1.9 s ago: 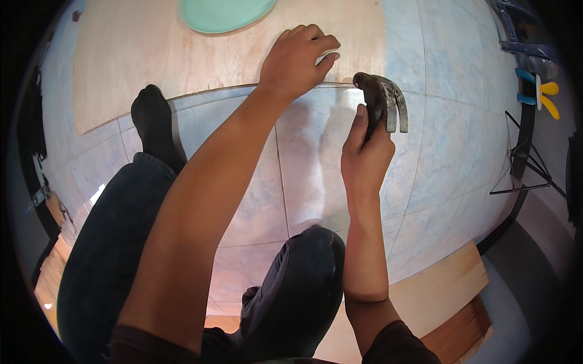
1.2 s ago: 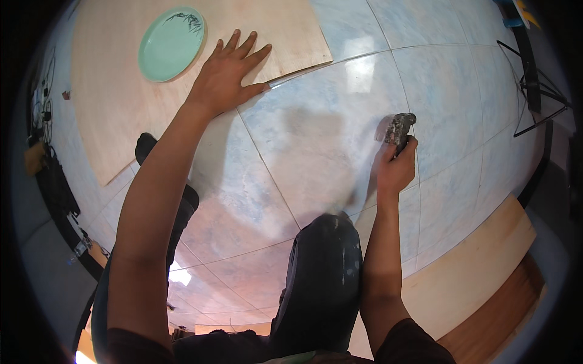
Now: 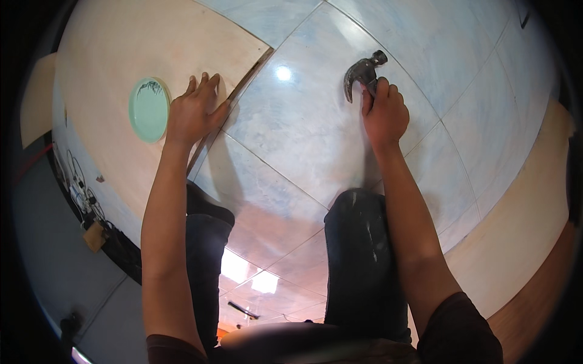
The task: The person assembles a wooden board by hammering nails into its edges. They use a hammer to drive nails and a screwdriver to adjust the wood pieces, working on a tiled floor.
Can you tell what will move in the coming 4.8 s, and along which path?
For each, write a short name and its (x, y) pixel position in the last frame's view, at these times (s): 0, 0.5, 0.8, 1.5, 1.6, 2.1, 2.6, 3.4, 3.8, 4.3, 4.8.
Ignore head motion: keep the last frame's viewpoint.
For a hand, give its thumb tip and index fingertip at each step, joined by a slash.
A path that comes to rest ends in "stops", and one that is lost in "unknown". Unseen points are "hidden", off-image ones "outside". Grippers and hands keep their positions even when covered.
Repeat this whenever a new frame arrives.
black claw hammer: (368, 78) (373, 78) (373, 73) (375, 83) (374, 92) stops
yellow-handled screwdriver: hidden hidden hidden hidden hidden (271, 334) (271, 334) (271, 334) (245, 333) (172, 317) (300, 153)
left hand: (224, 102)/(216, 75) (227, 109)/(217, 80) (208, 201)/(196, 174) (214, 297)/(214, 287) (223, 311)/(221, 301) (266, 295)/(272, 290) (284, 308)/(286, 314) (271, 309)/(274, 313) (277, 308)/(279, 314) (281, 310)/(282, 315) (194, 295)/(190, 288)
right hand: (363, 87)/(379, 86) (365, 88)/(379, 84) (381, 77)/(390, 72) (378, 82)/(388, 65) (387, 97)/(399, 81) (431, 167)/(450, 144) (138, 237)/(127, 221) (278, 327)/(276, 331) (274, 339)/(275, 340) (176, 321)/(174, 315) (308, 167)/(313, 156)

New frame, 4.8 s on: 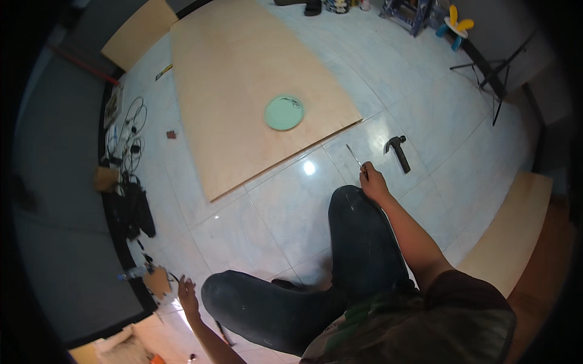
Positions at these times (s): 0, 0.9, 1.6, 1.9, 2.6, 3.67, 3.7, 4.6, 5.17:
yellow-handled screwdriver: (359, 163) (342, 151) (345, 150) (344, 151) (360, 142) (350, 131) (352, 132) (348, 144) (352, 154)
green plate of nails: (284, 113) (284, 113) (284, 113) (284, 113) (284, 113) (267, 124) (269, 125) (229, 250) (226, 260)
large plywood board: (251, 86) (251, 86) (251, 86) (251, 86) (251, 86) (255, 96) (257, 97) (237, 112) (228, 108)
left hand: (188, 281)/(184, 276) (316, 141)/(319, 119) (313, 140)/(321, 125) (312, 141)/(317, 126) (314, 138)/(314, 135) (280, 140)/(247, 112) (282, 141)/(249, 115) (255, 254)/(215, 260) (243, 185)/(250, 188)
right hand: (360, 172)/(363, 168) (344, 154)/(345, 153) (345, 153)/(346, 151) (344, 154)/(345, 152) (349, 144)/(353, 148) (338, 129)/(342, 137) (339, 129)/(343, 138) (339, 128)/(346, 139) (343, 137)/(346, 148)

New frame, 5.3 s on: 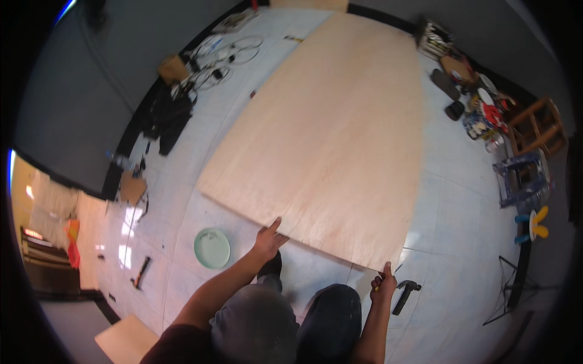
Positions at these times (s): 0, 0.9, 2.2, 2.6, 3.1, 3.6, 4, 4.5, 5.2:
large plywood board: (332, 132) (396, 127) (394, 125) (401, 131) (406, 132) (406, 130) (415, 133) (392, 126) (389, 135)
left hand: (279, 218)/(283, 220) (65, 247)/(103, 230) unknown

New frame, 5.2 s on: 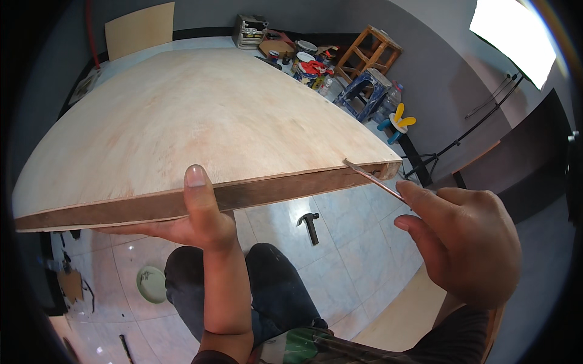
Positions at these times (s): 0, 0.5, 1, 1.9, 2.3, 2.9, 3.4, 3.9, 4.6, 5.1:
yellow-handled screwdriver: (387, 189) (378, 193) (433, 181) (373, 130) (381, 98) (390, 145) (337, 210) (317, 211) (306, 213) (296, 218)
large plywood board: (200, 118) (205, 120) (209, 119) (139, 138) (143, 131) (152, 136) (180, 148) (197, 140) (206, 171) (206, 174)
left hand: (194, 168)/(89, 192) (199, 167)/(95, 189) (206, 169)/(101, 197) (271, 166)/(185, 166) (270, 164)/(192, 166) (265, 182)/(209, 182) (233, 237)/(221, 224) (224, 232)/(223, 218) (219, 226)/(223, 228) (222, 230)/(225, 238)
right hand: (407, 227)/(407, 191) (388, 237)/(396, 201) (399, 192)/(409, 180) (375, 157)/(377, 152) (383, 121)/(378, 118) (386, 151)/(380, 149) (338, 200)/(334, 203) (316, 207)/(313, 209) (303, 210)/(302, 212) (293, 213)/(292, 216)

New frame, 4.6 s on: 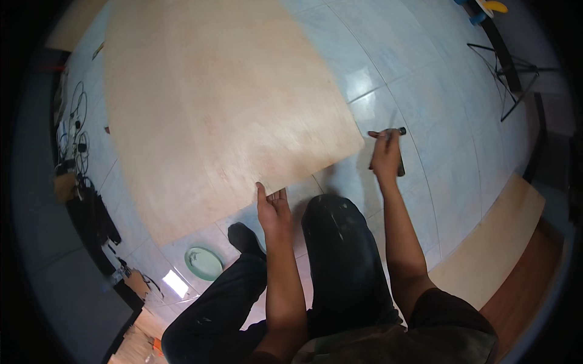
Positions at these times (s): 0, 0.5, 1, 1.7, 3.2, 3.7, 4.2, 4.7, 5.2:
black claw hammer: (400, 159) (400, 159) (400, 159) (400, 159) (400, 159) (400, 159) (400, 159) (389, 152) (344, 176)
yellow-handled screwdriver: (389, 136) (372, 140) (373, 140) (352, 146) (329, 157) (364, 160) (413, 149) stops
large plywood board: (219, 96) (218, 103) (219, 104) (242, 132) stops
left hand: (256, 183)/(265, 176) (263, 183)/(271, 185) (263, 181)/(272, 183) (306, 151)/(299, 134) (320, 165)/(320, 155) (325, 161)/(324, 158) stops
right hand: (383, 131)/(382, 133) (367, 132)/(365, 136) (370, 131)/(369, 135) (344, 150)/(345, 146) (333, 160)/(329, 153) (358, 157)/(362, 144) (411, 151)/(419, 146) (383, 163)/(387, 166) (340, 190)/(346, 176)

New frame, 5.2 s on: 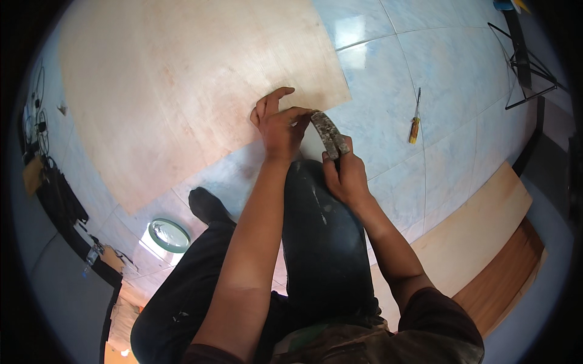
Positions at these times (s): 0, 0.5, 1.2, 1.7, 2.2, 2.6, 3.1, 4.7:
black claw hammer: (332, 141) (329, 132) (334, 130) (329, 127) (328, 126) (329, 125) (339, 121) (347, 138)
right hand: (325, 157)/(333, 139) (326, 149)/(336, 134) (331, 148)/(339, 133) (326, 144)/(333, 130) (325, 143)/(333, 130) (327, 143)/(335, 129) (330, 135)/(340, 125) (332, 151)/(343, 136)

